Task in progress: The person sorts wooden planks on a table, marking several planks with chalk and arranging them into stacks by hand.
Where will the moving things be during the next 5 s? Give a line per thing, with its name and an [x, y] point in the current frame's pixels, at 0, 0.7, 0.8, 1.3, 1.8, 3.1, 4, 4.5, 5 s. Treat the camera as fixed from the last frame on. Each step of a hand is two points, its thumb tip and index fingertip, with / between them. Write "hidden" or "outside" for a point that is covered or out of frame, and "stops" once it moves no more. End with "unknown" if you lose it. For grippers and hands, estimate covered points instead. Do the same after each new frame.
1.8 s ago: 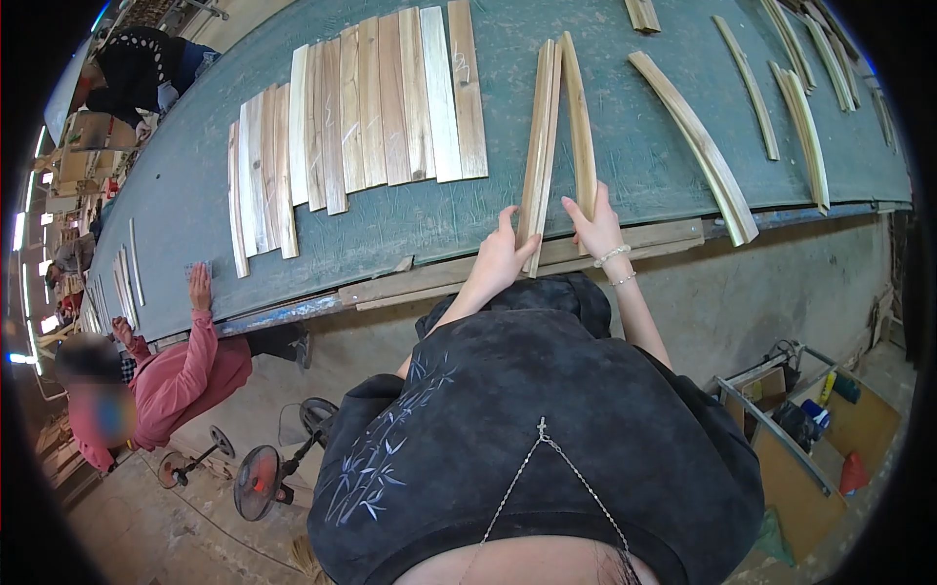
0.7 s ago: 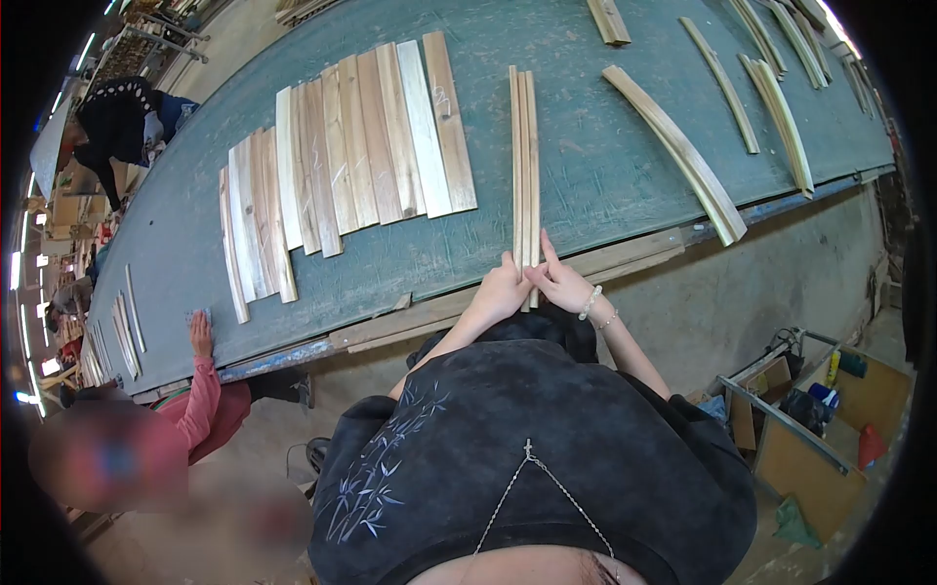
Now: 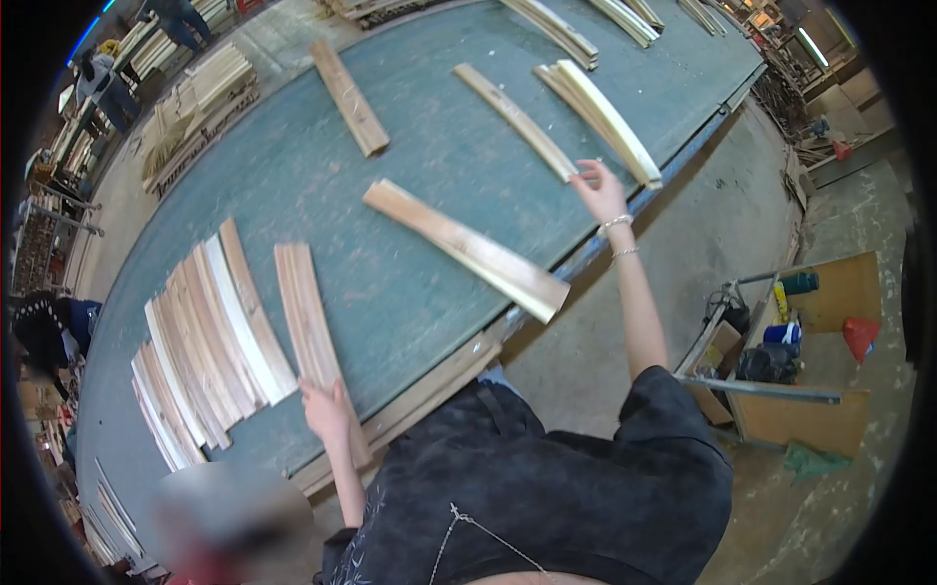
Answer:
small bundle of tan wooden planks: [315, 344] [337, 322] [331, 327] [285, 380] [271, 409] [263, 418] [260, 391] [261, 395] [272, 398]
bundle of pale wooden planks: [603, 120] [603, 120] [592, 147] [363, 330] [330, 360] [334, 354] [342, 326] stops
left hand: [334, 385]/[296, 378] [357, 364]/[322, 361] [354, 365]/[320, 364] [327, 387]/[299, 383] [339, 384]/[311, 387] [304, 398]/[296, 383] [315, 383]/[303, 364] [321, 384]/[304, 365] [332, 390]/[311, 366]
right hand: [570, 179]/[580, 164] [602, 153]/[608, 157] [592, 164]/[592, 175] [376, 388]/[386, 364] [343, 406]/[354, 365] [332, 334]/[322, 347] [352, 323]/[350, 328] [368, 307]/[348, 317] [359, 314]/[341, 321]

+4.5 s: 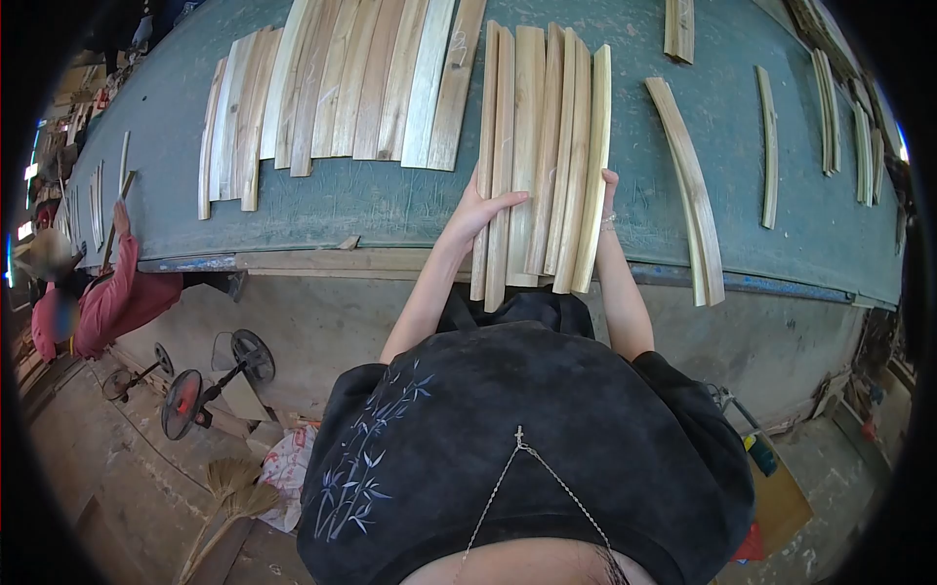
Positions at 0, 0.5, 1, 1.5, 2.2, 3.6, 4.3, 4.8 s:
small bundle of tan wooden planks: [495, 164] [491, 173] [494, 165] [446, 140] [439, 115] [499, 136] [539, 176] [539, 176]
bundle of pale wooden planks: [561, 161] [555, 161] [550, 158] [552, 114] outside stops
brown knotted wooden plank: [457, 82] [457, 82] [457, 82] [457, 82] [457, 82] [448, 73] [507, 125] [614, 176]
left hand: [527, 198]/[499, 161] [524, 210]/[498, 165] [529, 211]/[493, 150] [467, 175]/[459, 157] [448, 173]/[459, 165] [433, 153]/[427, 140] [515, 255]/[528, 256] [649, 251]/[638, 261]
right hand: [603, 169]/[565, 156] [592, 167]/[558, 153] [563, 157]/[538, 148] [552, 104]/[542, 110] outside [489, 168]/[531, 150] [722, 223]/[744, 224] [763, 211]/[783, 203]

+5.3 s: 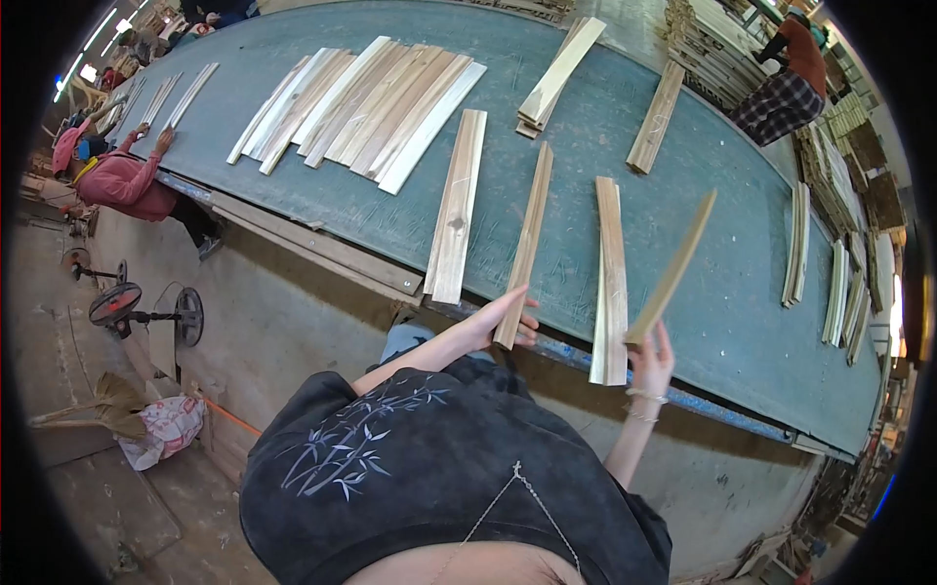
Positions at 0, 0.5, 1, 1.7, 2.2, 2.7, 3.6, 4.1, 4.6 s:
small bundle of tan wooden planks: [457, 208] [457, 208] [457, 208] [457, 208] [457, 208] [457, 208] [457, 208] [509, 221] [421, 190]
light wooden plank: [672, 268] [541, 252] [551, 233] [468, 207] [463, 212] [462, 210] [467, 167] stops
brown knotted wooden plank: [526, 244] [525, 238] [527, 238] [457, 206] [451, 209] [449, 206] hidden hidden hidden
white wooden plank: [432, 127] [432, 127] [432, 127] [420, 188] [444, 205] stops
pale knotted wooden plank: [416, 117] [416, 117] [416, 117] [416, 117] [416, 117] [389, 141] [349, 158] stops
reddish wooden plank: [400, 113] [400, 113] [400, 113] [400, 113] [400, 113] [400, 113] [400, 113] [394, 108] [385, 149]
left hand: [523, 284]/[535, 308] [525, 307]/[522, 325] [402, 187]/[384, 160] [372, 266]/[368, 259] [386, 167]/[371, 136] [363, 172]/[381, 183] [369, 174]/[363, 154] [351, 165]/[353, 153] [365, 209]/[354, 161]
right hand: [645, 335]/[656, 318] [515, 327]/[525, 306] [501, 321]/[533, 300] [404, 216]/[425, 210] [396, 230]/[430, 216] [387, 223]/[420, 217] [469, 219]/[504, 207] [517, 265]/[549, 249] [449, 214]/[450, 219]

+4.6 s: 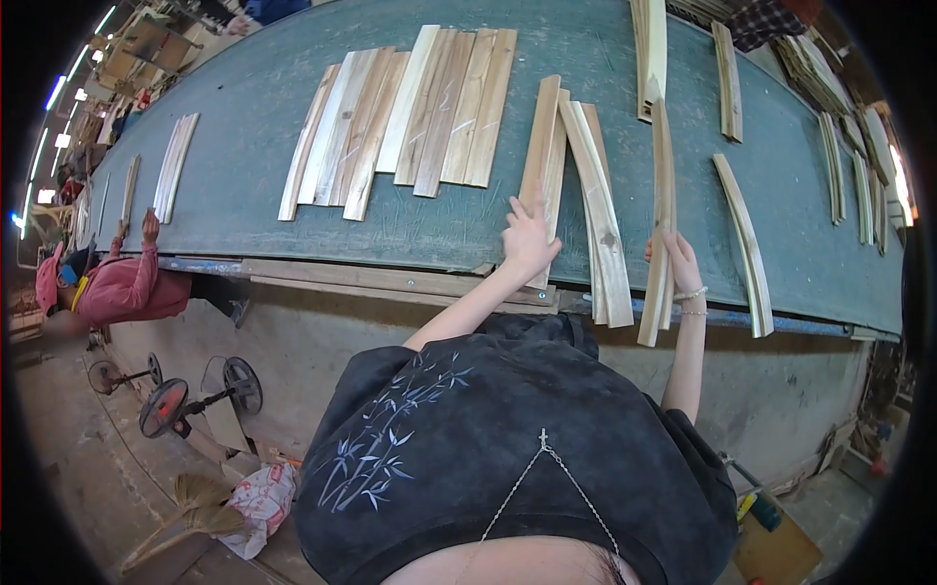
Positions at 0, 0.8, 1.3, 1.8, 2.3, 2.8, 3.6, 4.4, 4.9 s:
small bundle of tan wooden planks: [662, 219] [503, 219] [501, 213] [508, 205] [514, 198] [520, 187] [545, 31] [520, 45] [520, 45]
light wooden plank: [597, 161] [597, 161] [597, 161] [597, 161] [597, 161] [597, 161] [597, 161] [601, 161] [592, 191]
white wooden plank: [600, 212] [600, 212] [600, 212] [600, 212] [600, 212] [600, 212] [600, 212] [589, 202] [562, 236]
reddish wooden plank: [537, 161] [537, 187] hidden hidden hidden hidden hidden hidden hidden
beige wooden plank: [490, 108] [490, 108] [490, 108] [490, 108] [490, 108] [490, 108] [490, 108] [464, 148] [460, 168]
beige chalk-marked wooden plank: [468, 107] [468, 107] [468, 107] [468, 107] [468, 107] [468, 107] [468, 107] [452, 145] [453, 166]
gray-brown chalk-marked plank: [444, 114] [444, 114] [448, 121] [496, 199] [498, 185] hidden hidden hidden hidden
left hand: [554, 239]/[529, 185] [482, 222]/[485, 216] [447, 208]/[431, 177] [483, 305]/[475, 256] [529, 272]/[476, 215] [514, 255]/[478, 198] [493, 146]/[461, 116] [449, 186]/[448, 185] [430, 259]/[417, 233]
right hand: [665, 233]/[655, 234] [520, 209]/[522, 213] [513, 207]/[497, 224] [532, 201]/[494, 213] [512, 195]/[496, 204] [510, 184]/[496, 193] [533, 12]/[566, 23] [587, 224]/[617, 186] [552, 245]/[551, 242]

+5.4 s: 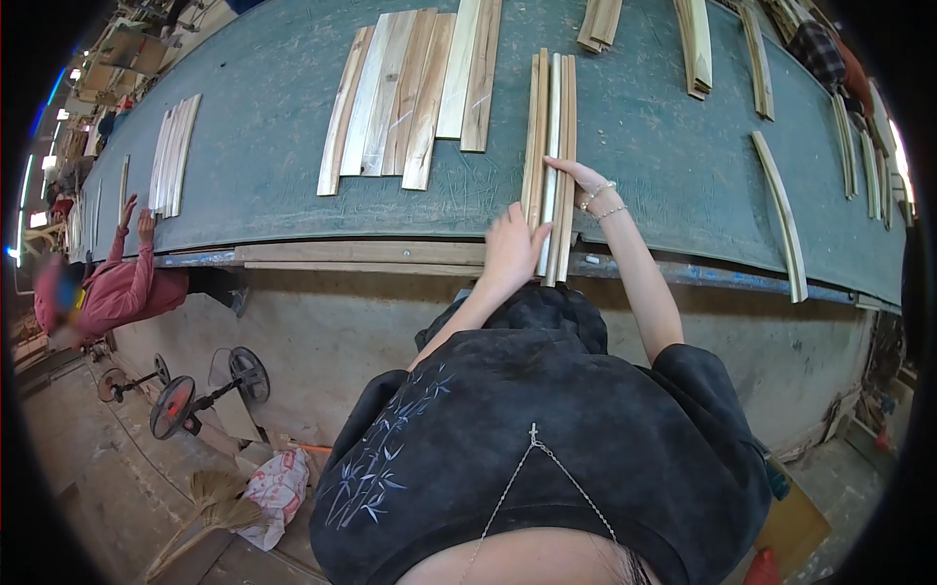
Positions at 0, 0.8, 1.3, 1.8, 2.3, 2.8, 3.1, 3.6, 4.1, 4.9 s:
white wooden plank: [550, 164] [538, 167] [526, 162] stops
beige wooden plank: [539, 146] [526, 161] [518, 156] [496, 166] [488, 186] [494, 178] [575, 204] [654, 176] [659, 203] [659, 203]
beige chalk-marked wooden plank: [529, 146] [513, 166] [481, 164] stops
brown wooden plank: [480, 73] [480, 73] [480, 73] [480, 73] [480, 73] [480, 73] [480, 73] [480, 73] [463, 130] [477, 118]
white chalk piece: hidden hidden [576, 260] [603, 241] [516, 119] [554, 200] [584, 211] [650, 200] [572, 160] [561, 162]
left hand: [544, 226]/[517, 204] [532, 169]/[519, 170] [508, 178]/[480, 150] [484, 202]/[475, 191] [489, 239]/[493, 231] [495, 235]/[497, 225] [529, 234]/[513, 239] [481, 149]/[458, 115] [441, 187]/[468, 206] [462, 195]/[453, 193]
right hand: [547, 159]/[542, 168] [615, 217]/[625, 218] [577, 266]/[585, 256] [600, 245]/[608, 239] [515, 121]/[518, 115] [565, 196]/[550, 200] [590, 208]/[577, 208] [661, 198]/[649, 197] [578, 159]/[563, 162] [567, 159]/[552, 161]

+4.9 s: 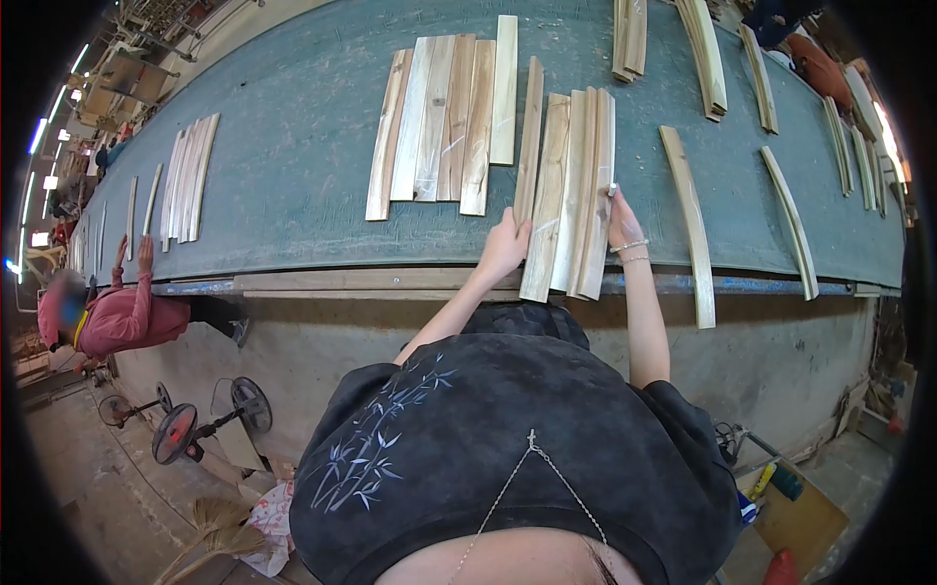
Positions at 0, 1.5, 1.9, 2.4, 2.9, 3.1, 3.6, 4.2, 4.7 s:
white wooden plank: [571, 195] [571, 195] [571, 195] [571, 195] [582, 187] [587, 188] [586, 181] [595, 174] [590, 147]
beige chalk-marked wooden plank: [546, 197] [546, 197] [546, 197] [546, 197] [560, 196] [588, 191] [600, 178] [612, 166] hidden
brown wooden plank: [527, 146] [526, 143] [498, 171] [517, 162] [537, 179] [569, 166] [565, 174] [575, 163] hidden
white chalk piece: [612, 190] [613, 189] [510, 165] [625, 182] [612, 185] [613, 185] [620, 184] [624, 188] [701, 196]
left hand: [528, 221]/[515, 219] [533, 207]/[576, 191] [473, 212]/[534, 227] [512, 233]/[503, 245] [554, 195]/[540, 199] [600, 210]/[560, 188] [600, 202]/[584, 206] [630, 201]/[584, 157] [615, 175]/[580, 145]
right hand: [617, 187]/[604, 189] [618, 185]/[607, 187] [517, 163]/[518, 166] [628, 178]/[617, 178] [613, 182]/[602, 184] [613, 180]/[603, 185] [624, 180]/[614, 186] [627, 184]/[617, 187] [712, 192]/[707, 194]

